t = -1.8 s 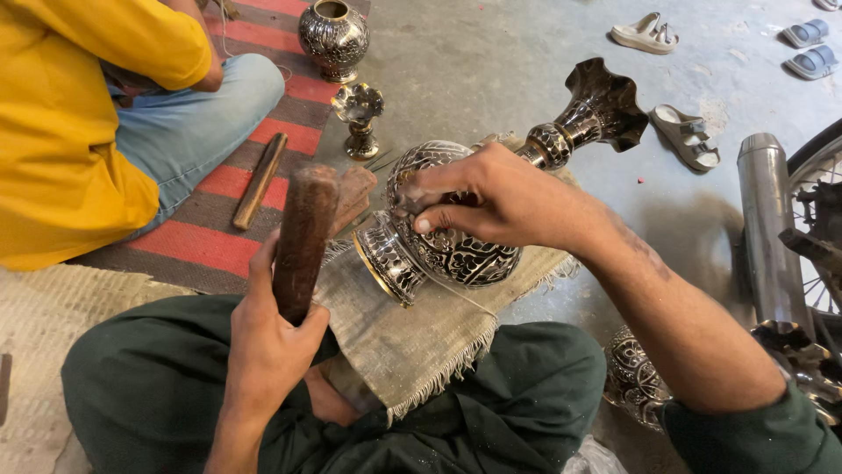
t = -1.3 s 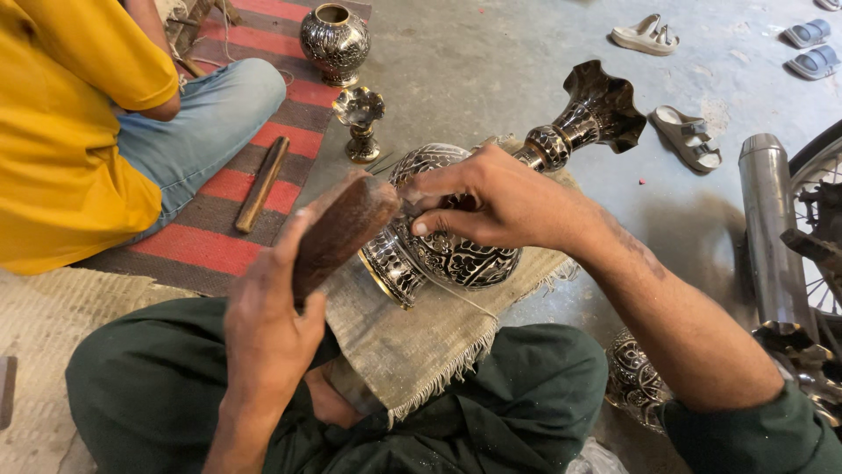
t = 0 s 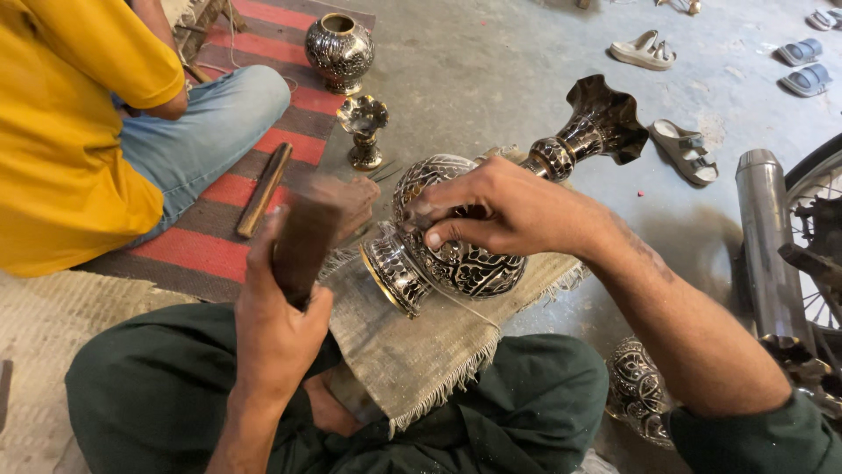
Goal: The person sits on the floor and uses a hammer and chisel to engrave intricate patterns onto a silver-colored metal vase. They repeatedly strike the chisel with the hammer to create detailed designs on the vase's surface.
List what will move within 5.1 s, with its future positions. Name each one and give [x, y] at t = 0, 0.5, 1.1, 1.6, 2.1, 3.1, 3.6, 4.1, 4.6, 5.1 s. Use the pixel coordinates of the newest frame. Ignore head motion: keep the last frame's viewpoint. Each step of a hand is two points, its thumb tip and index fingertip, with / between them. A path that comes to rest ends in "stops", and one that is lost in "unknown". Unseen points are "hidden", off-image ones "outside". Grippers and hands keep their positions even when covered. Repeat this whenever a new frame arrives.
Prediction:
dark wooden mallet stick: [303, 250] [341, 239] [299, 233] [325, 238] [310, 259] [301, 234] [312, 238] [314, 223] [306, 221] [331, 226]
small metal chisel: [421, 215] [423, 215] [426, 204] [411, 213] [433, 191] [393, 205] [396, 197] stops
left hand: [318, 285]/[269, 212] [317, 284]/[305, 212] [327, 281]/[284, 211] [318, 287]/[288, 209] [329, 310]/[289, 246] [326, 298]/[286, 230] [321, 295]/[284, 214] [317, 280]/[286, 203] [312, 272]/[279, 200] [309, 277]/[298, 207]
right hand: [426, 247]/[407, 222] [436, 243]/[410, 223] [430, 233]/[422, 204] [425, 241]/[417, 222] [445, 204]/[438, 200] [403, 229]/[402, 209] [401, 222]/[412, 202] [402, 228]/[403, 204] [401, 225]/[404, 204] [398, 223]/[389, 199]

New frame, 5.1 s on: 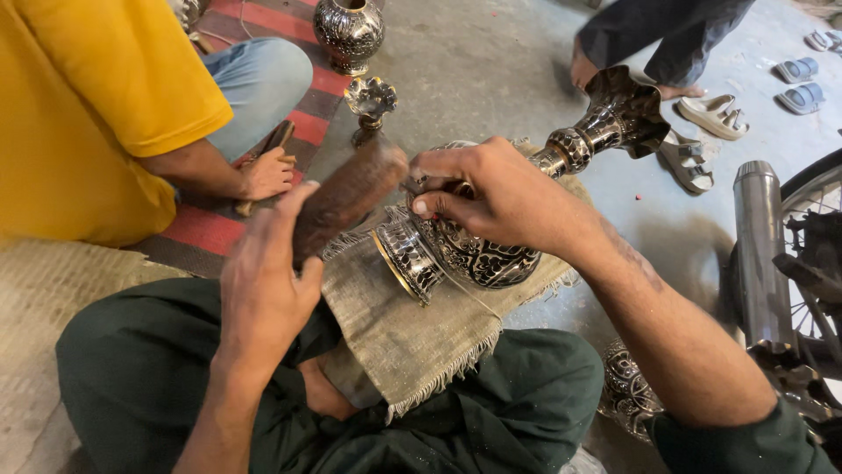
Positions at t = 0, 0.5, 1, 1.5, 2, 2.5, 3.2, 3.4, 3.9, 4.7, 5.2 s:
dark wooden mallet stick: [339, 207] [310, 199] [321, 202] [312, 226] [292, 221] [313, 220] [302, 199] [306, 199] [341, 205] [344, 207] [338, 216]
left hand: [313, 258]/[307, 185] [315, 249]/[283, 178] [316, 249]/[300, 183] [337, 294]/[302, 214] [315, 271]/[275, 193] [321, 274]/[291, 204] [318, 260]/[285, 178] [318, 259]/[283, 180] [316, 255]/[304, 178] [316, 259]/[310, 187] [312, 268]/[304, 194]
right hand: [412, 207]/[404, 181] [410, 211]/[407, 184] [414, 213]/[419, 192] [428, 218]/[432, 198] [427, 219]/[408, 192] [426, 214]/[440, 196] [424, 214]/[430, 195] [425, 213]/[423, 188] [424, 213]/[418, 186] [426, 216]/[421, 187] [427, 215]/[428, 200]

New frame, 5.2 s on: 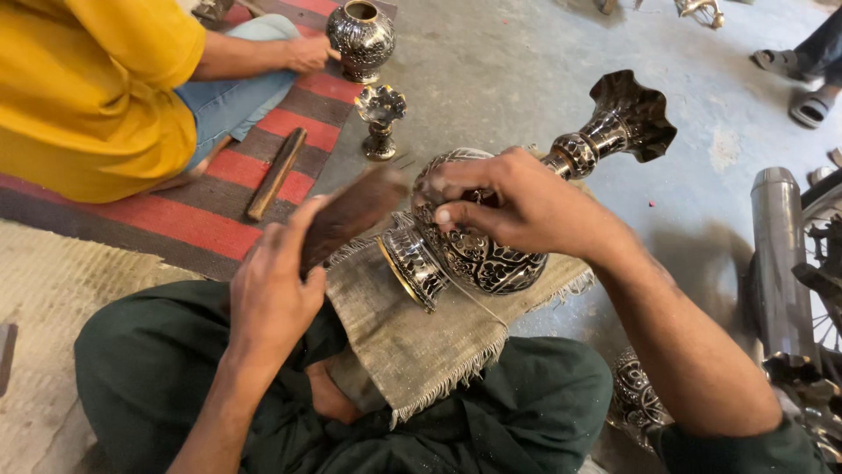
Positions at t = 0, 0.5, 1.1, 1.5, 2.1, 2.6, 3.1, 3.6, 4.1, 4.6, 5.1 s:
dark wooden mallet stick: [346, 221] [329, 238] [348, 231] [306, 212] [356, 211] [328, 208] [347, 216] [348, 214] [342, 216] [318, 217] [343, 216]
left hand: [321, 272]/[313, 200] [345, 303]/[316, 225] [325, 289]/[315, 209] [327, 276]/[295, 211] [322, 262]/[323, 185] [327, 253]/[301, 178] [333, 264]/[325, 196] [321, 258]/[313, 192] [320, 267]/[311, 197] [339, 284]/[311, 210] [316, 273]/[313, 192]
right hand: [432, 221]/[434, 206] [439, 228]/[431, 195] [438, 224]/[434, 202] [437, 223]/[431, 193] [436, 222]/[436, 201] [435, 223]/[427, 190] [438, 223]/[431, 200] [438, 225]/[424, 197] [448, 223]/[433, 206] [453, 226]/[440, 194] [445, 216]/[439, 202]

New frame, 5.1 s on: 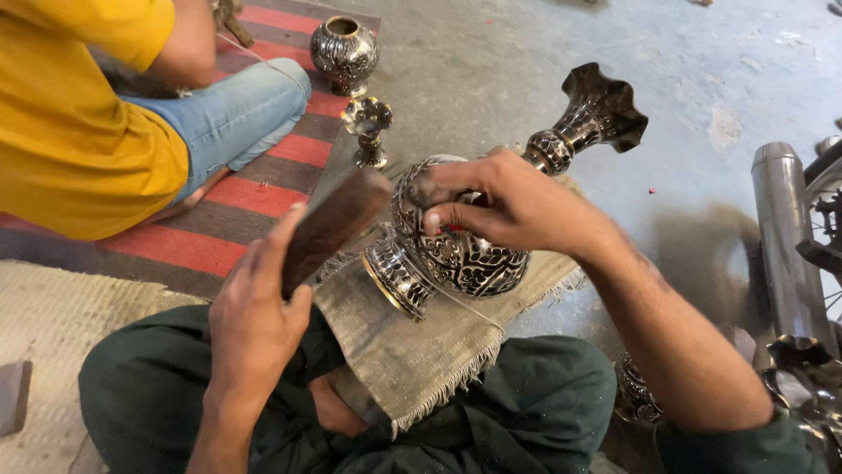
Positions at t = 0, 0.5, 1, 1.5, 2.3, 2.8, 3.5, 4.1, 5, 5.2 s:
dark wooden mallet stick: [329, 232] [264, 207] [322, 217] [333, 215] [342, 219] [330, 232] [350, 366] hidden hidden [379, 386]
small metal chisel: [422, 195] [423, 199] [421, 198] [422, 197] [419, 198] [425, 195] [553, 201] [527, 260] [499, 336] [517, 346]
thin white string loop: [466, 308] [466, 308] [466, 308] [466, 308] [466, 308] [466, 308] [466, 308] [455, 313] [435, 313] [452, 308]
left hand: [307, 290]/[296, 212] [313, 267]/[275, 215] [314, 269]/[297, 192] [307, 268]/[297, 196] [308, 275]/[303, 200] [303, 287]/[295, 212] [344, 355]/[331, 323] [419, 316]/[409, 309] [410, 316]/[394, 310] [420, 316]/[409, 294]
right hand: [424, 225]/[417, 212] [424, 229]/[422, 206] [424, 229]/[422, 202] [422, 228]/[414, 205] [423, 228]/[413, 204] [437, 220]/[426, 215] [525, 174]/[541, 184] [533, 263]/[515, 248] [475, 325]/[475, 340] [480, 340]/[485, 354]

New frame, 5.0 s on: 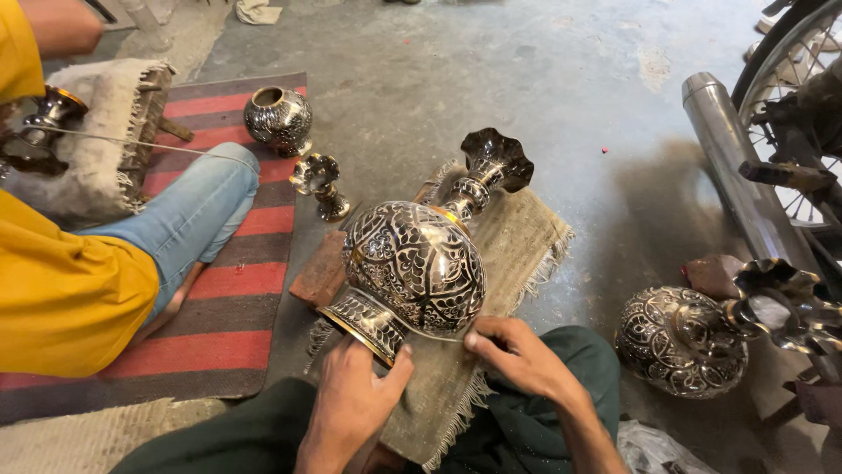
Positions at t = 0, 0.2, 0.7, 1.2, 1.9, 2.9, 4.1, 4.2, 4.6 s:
dark wooden mallet stick: hidden [362, 462] [362, 462] [362, 462] [362, 462] [362, 462] [362, 462] [362, 462] [375, 419]
small metal chisel: [497, 342] [512, 350] [412, 384] [574, 283] hidden [515, 238] hidden hidden hidden
large engraved vase with fluted neck: [421, 261] [422, 261] [420, 265] [419, 266] [376, 289] [410, 237] [423, 259] stops
thin white string loop: [434, 337] [445, 330] [361, 359] [509, 290] [486, 267] [479, 212] [505, 246] [506, 246] [490, 222]
left hand: [406, 353]/[391, 351] [411, 354]/[396, 336] [319, 342]/[322, 321] [341, 344]/[351, 331] [275, 323]/[287, 330] [332, 277]/[341, 288] [360, 315]/[359, 305] [363, 315]/[359, 299] [349, 370]/[340, 358]
right hand: [471, 340]/[478, 352] [476, 356]/[486, 366] [401, 393]/[401, 383] [553, 269]/[546, 287] [492, 261]/[489, 281] [494, 241]/[472, 228] [429, 286]/[419, 268] [428, 285]/[416, 263] [488, 328]/[489, 318]

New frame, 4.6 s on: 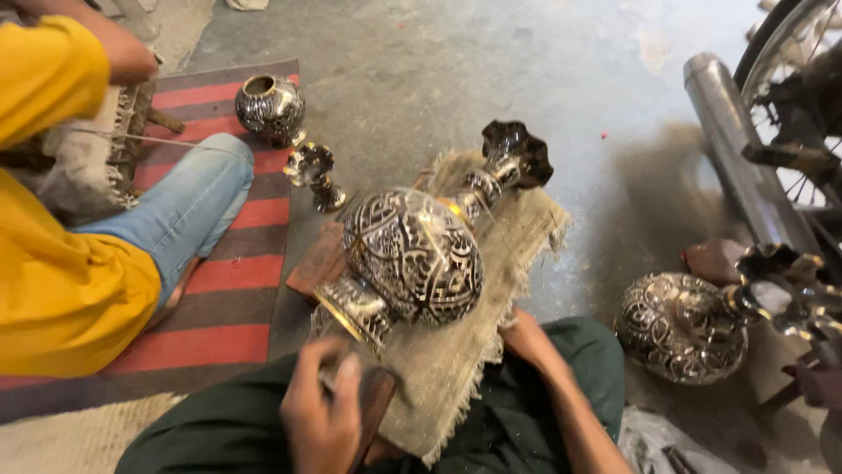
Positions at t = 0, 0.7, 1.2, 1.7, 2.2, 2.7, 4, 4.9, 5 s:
dark wooden mallet stick: [372, 415] [316, 434] [309, 418] [294, 380] [271, 382] [258, 387] [270, 359] [231, 352] [280, 339]
small metal chisel: hidden [457, 244] [408, 264] [410, 264] [418, 258] [411, 266] stops
left hand: [348, 362]/[338, 351] [342, 458]/[313, 434] [363, 444]/[311, 400] [325, 400]/[284, 336] [318, 377]/[291, 299] [314, 368]/[266, 298] [286, 347]/[277, 285] [306, 345]/[246, 267] [287, 344]/[280, 266]
right hand: [487, 317]/[488, 306] [464, 267]/[470, 260] [419, 288]/[401, 258] [419, 286]/[401, 258] [425, 284]/[416, 267] [422, 288]/[404, 269] [424, 290]/[405, 274] [419, 279]/[405, 247] [413, 283]/[396, 255]

